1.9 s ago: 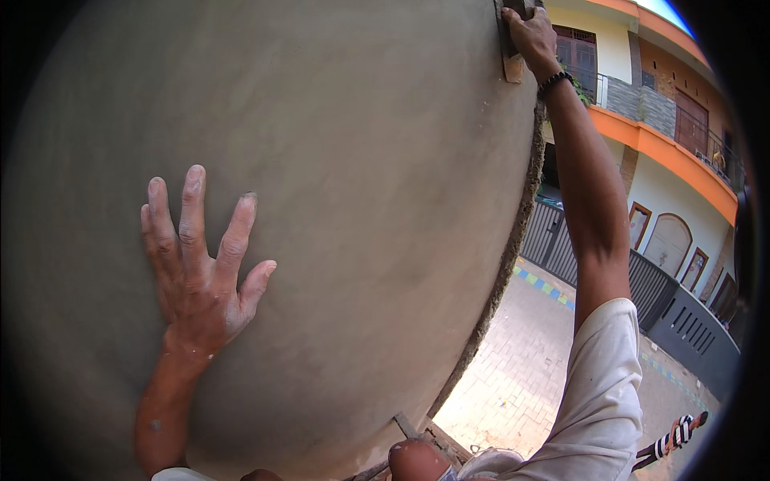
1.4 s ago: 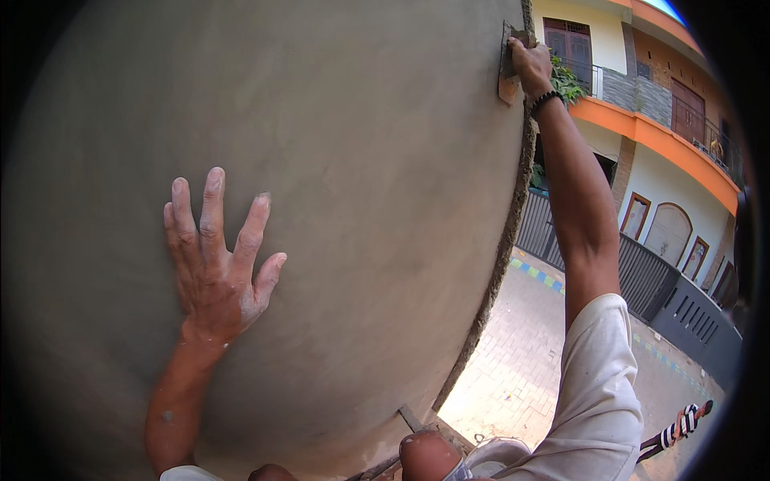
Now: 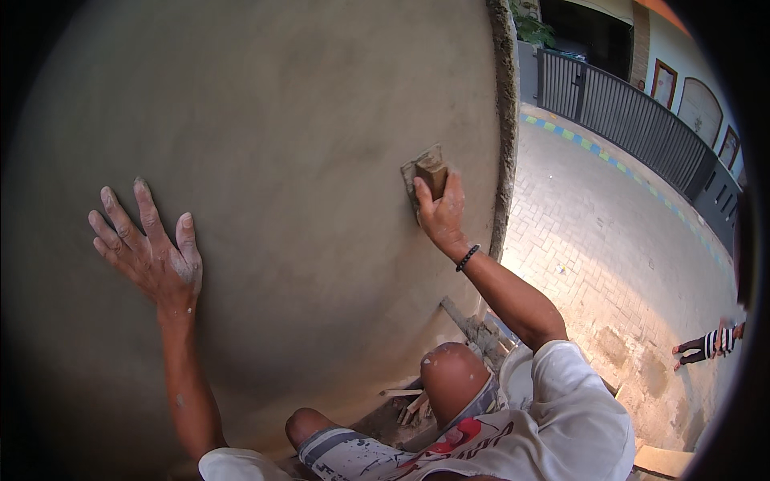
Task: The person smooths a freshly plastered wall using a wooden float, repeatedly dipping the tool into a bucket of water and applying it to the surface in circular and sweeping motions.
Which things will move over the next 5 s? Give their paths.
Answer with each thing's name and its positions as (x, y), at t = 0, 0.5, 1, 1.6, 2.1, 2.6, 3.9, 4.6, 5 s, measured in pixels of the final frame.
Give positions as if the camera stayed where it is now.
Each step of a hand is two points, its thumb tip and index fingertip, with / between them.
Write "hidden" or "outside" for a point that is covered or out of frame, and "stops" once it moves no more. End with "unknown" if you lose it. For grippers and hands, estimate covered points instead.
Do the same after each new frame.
wooden plastering float: (426, 180) (357, 186) (441, 171) (401, 42) outside outside outside outside (463, 140)
left hand: (186, 213)/(141, 178) (194, 208)/(154, 167) (214, 182)/(184, 138) (310, 156)/(303, 84) (341, 138)/(340, 71) (341, 141)/(343, 73) (209, 121)/(166, 87) (223, 124)/(188, 77) (240, 122)/(215, 66)
right hand: (420, 167)/(441, 152) (358, 174)/(370, 149) (425, 160)/(450, 152) (406, 42)/(440, 29) outside unknown

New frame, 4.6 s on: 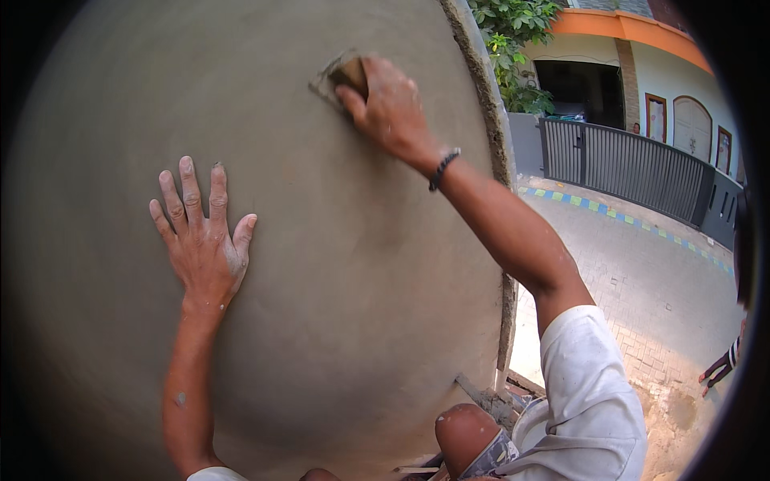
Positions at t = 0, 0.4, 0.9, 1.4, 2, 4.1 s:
wooden plastering float: (344, 82) (464, 228) (468, 234) (399, 6) (459, 46) (575, 448)
left hand: (246, 213)/(216, 165) (261, 213)/(239, 158) (253, 216)/(232, 159) (257, 214)/(226, 161) (243, 203)/(204, 161) (200, 195)/(173, 153)
right hand: (353, 90)/(374, 65) (455, 207)/(472, 204) (458, 214)/(475, 213) outside (446, 15)/(466, 12) (581, 426)/(571, 431)

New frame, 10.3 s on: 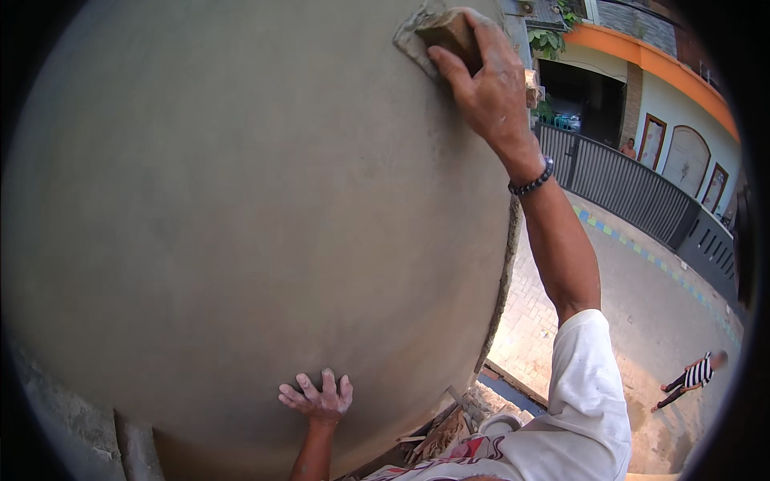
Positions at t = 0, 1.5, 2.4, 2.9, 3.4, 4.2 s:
wooden plastering float: (438, 42) (470, 117) (489, 75) (392, 183) (473, 142) (458, 208)
left hand: (344, 377)/(326, 367) (340, 375)/(327, 363) (261, 390)/(222, 382) (241, 392)/(200, 387) stops
right hand: (435, 84)/(453, 46) (459, 80)/(490, 66) (476, 52)/(502, 45) (404, 177)/(431, 139) (458, 155)/(486, 139) (458, 221)/(478, 202)

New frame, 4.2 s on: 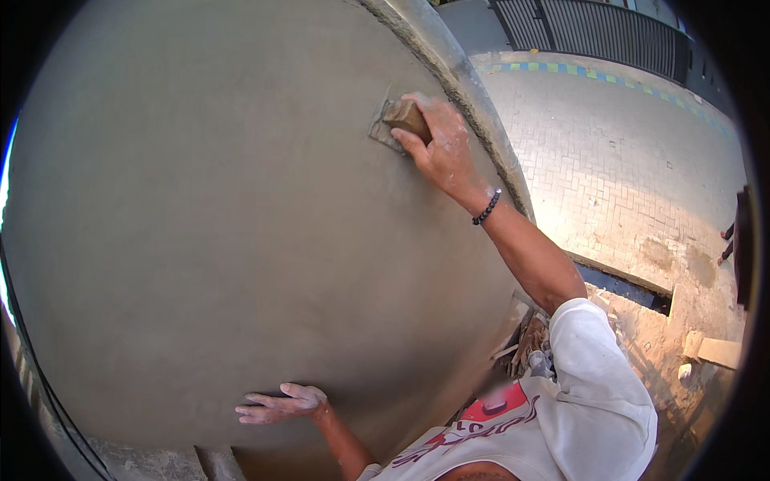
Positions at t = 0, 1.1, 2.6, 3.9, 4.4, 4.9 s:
wooden plastering float: (401, 123) (291, 43) (177, 239) (460, 387) (466, 443) (468, 444)
large pale water bucket: hidden hidden hidden (450, 458) (486, 448) (477, 444)
left hand: (280, 387)/(245, 396) (288, 381)/(253, 387) (291, 378)/(255, 388) (443, 439)/(432, 438) (497, 469)/(499, 474) (497, 459)/(493, 467)
right hand: (407, 136)/(419, 105) (284, 67)/(276, 25) (208, 228)/(163, 214) (447, 379)/(445, 382) (469, 441)/(466, 439) (490, 429)/(485, 425)

